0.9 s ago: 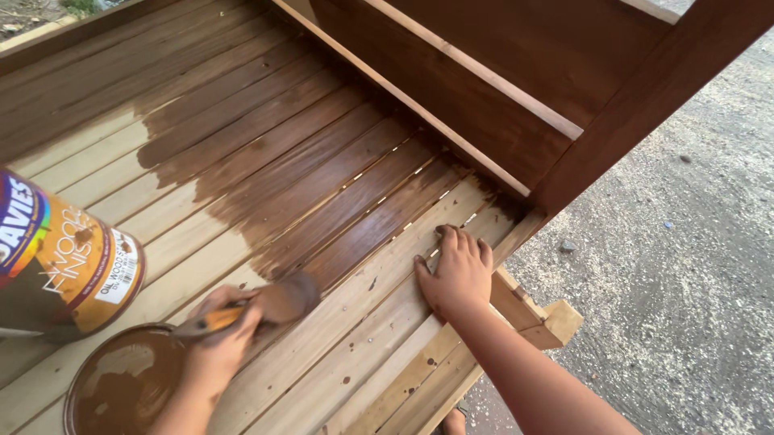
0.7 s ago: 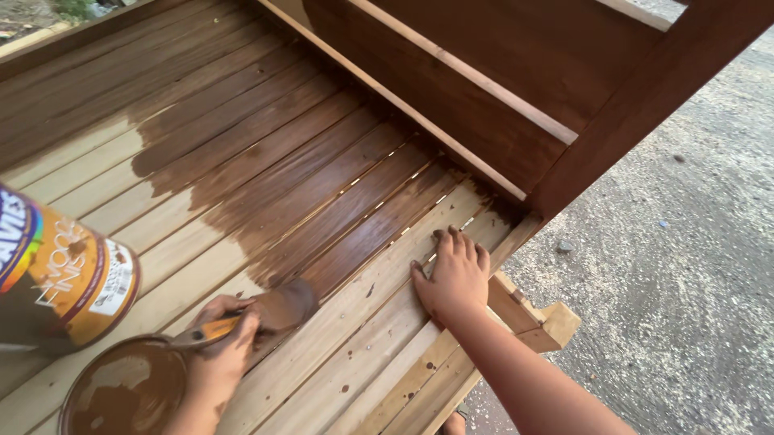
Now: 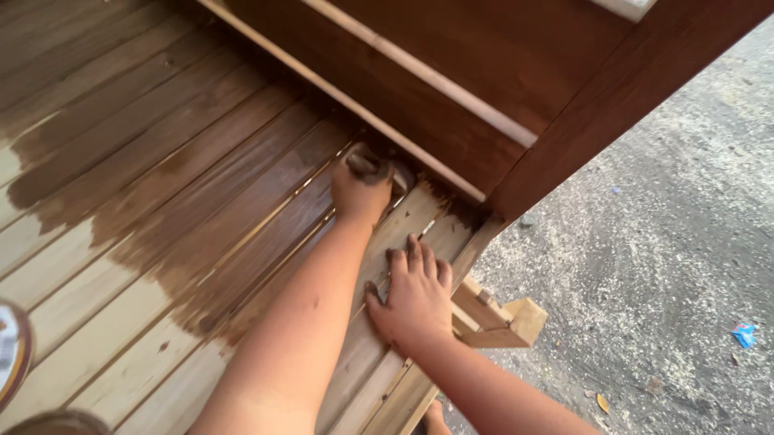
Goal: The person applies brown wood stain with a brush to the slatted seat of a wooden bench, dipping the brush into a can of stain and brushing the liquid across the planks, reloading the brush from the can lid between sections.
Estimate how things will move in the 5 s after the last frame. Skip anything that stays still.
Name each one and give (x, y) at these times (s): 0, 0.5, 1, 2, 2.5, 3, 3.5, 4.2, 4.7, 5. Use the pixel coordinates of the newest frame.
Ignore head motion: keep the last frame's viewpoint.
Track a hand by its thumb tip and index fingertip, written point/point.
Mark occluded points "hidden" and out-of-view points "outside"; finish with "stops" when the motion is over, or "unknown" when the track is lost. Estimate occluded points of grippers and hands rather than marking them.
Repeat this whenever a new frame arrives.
paintbrush with orange and black handle: (380, 170) (260, 296) (201, 355) (381, 173) (378, 171) (381, 179) (384, 185) (395, 185) (411, 185) (389, 169)
left hand: (391, 167)/(379, 167) (264, 296)/(257, 295) (207, 345)/(199, 341) (386, 165)/(379, 162) (388, 164)/(380, 158) (388, 171)/(379, 170) (386, 175)/(357, 162) (403, 174)/(388, 173) (422, 172)/(411, 164) (398, 155)/(389, 153)

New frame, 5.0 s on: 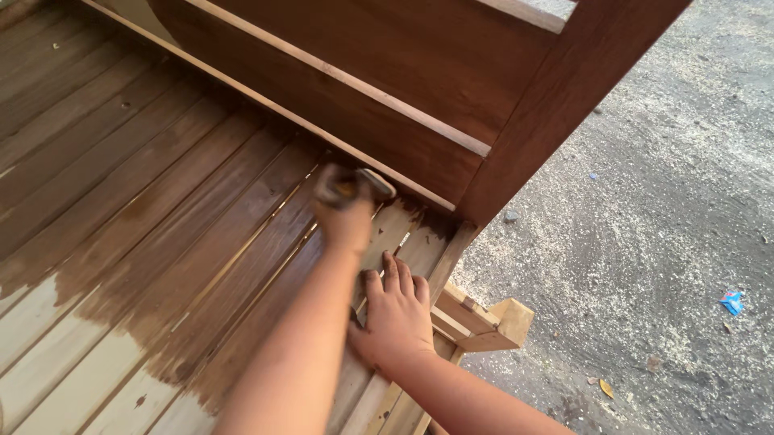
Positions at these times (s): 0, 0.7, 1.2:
left hand: (366, 171)/(357, 170) (369, 181)/(354, 167) (387, 186)/(375, 179)

